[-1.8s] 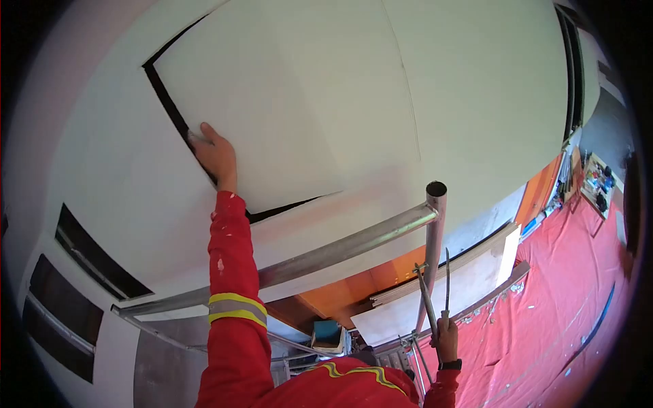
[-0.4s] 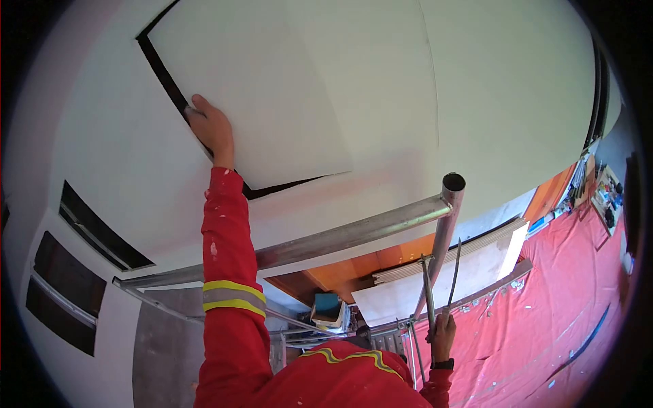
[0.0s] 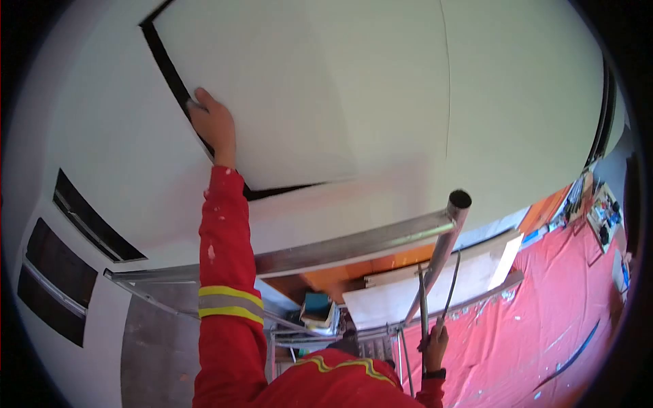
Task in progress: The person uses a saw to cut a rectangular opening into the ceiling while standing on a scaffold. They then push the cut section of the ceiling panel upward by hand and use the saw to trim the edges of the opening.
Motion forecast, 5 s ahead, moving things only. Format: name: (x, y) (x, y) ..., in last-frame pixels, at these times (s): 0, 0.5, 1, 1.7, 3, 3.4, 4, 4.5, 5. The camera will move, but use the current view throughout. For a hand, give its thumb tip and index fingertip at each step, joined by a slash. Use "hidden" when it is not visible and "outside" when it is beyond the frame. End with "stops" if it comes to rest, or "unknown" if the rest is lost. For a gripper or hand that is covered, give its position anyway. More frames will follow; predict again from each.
narrow hand saw with wrapped handle: (445, 311) (460, 240) outside outside (233, 175) (266, 173) (277, 193) (266, 226) (243, 262)
white rectangular cut drywall panel: (260, 82) (260, 72) (265, 67) (276, 78) (272, 86) (272, 86) (272, 94) (275, 118) (275, 118)
left hand: (199, 90)/(204, 100) (198, 90)/(197, 96) (198, 92)/(192, 96) (242, 122)/(216, 100) (251, 180)/(221, 168) (252, 175)/(221, 171) (253, 184)/(228, 171) (247, 221)/(246, 206) (218, 253)/(225, 234)
right hand: (439, 324)/(432, 333) (430, 276)/(442, 258) (337, 18)/outside (358, 23)/(363, 6) (240, 185)/(245, 180) (276, 186)/(278, 183) (288, 199)/(290, 199) (257, 208)/(253, 207) (215, 216)/(217, 217)

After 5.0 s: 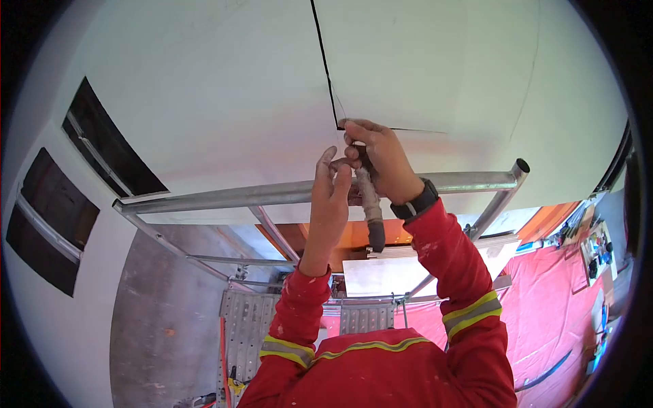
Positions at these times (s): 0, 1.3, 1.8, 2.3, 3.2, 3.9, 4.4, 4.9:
narrow hand saw with wrapped handle: (363, 178) (354, 169) (355, 196) (342, 193) (314, 165) (313, 195) (286, 242) (281, 233)
left hand: (343, 162)/(337, 149) (340, 173)/(330, 163) (324, 165)/(319, 162) (323, 189)/(318, 167) (304, 195)/(294, 167) (332, 86)/(322, 84) (333, 84)/(324, 93) (326, 87)/(320, 94)
right hand: (347, 123)/(338, 127) (348, 126)/(345, 134) (348, 143)/(338, 148) (343, 142)/(327, 139) (320, 134)/(309, 140) (327, 144)/(325, 145) (387, 152)/(393, 142) (391, 153)/(395, 144)

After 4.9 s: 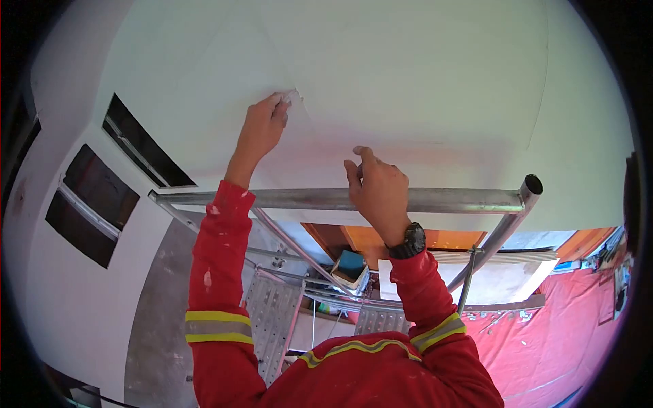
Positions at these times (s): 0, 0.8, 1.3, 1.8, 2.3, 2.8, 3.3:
narrow hand saw with wrapped handle: (246, 235) (237, 222) (224, 202) (231, 222) (233, 232) (235, 224) (244, 224)
left hand: (286, 103)/(284, 109) (295, 106)/(292, 107) (292, 100)/(291, 104) (308, 111)/(310, 116) (290, 124)/(287, 127) (291, 103)/(287, 105) (296, 103)/(293, 103)

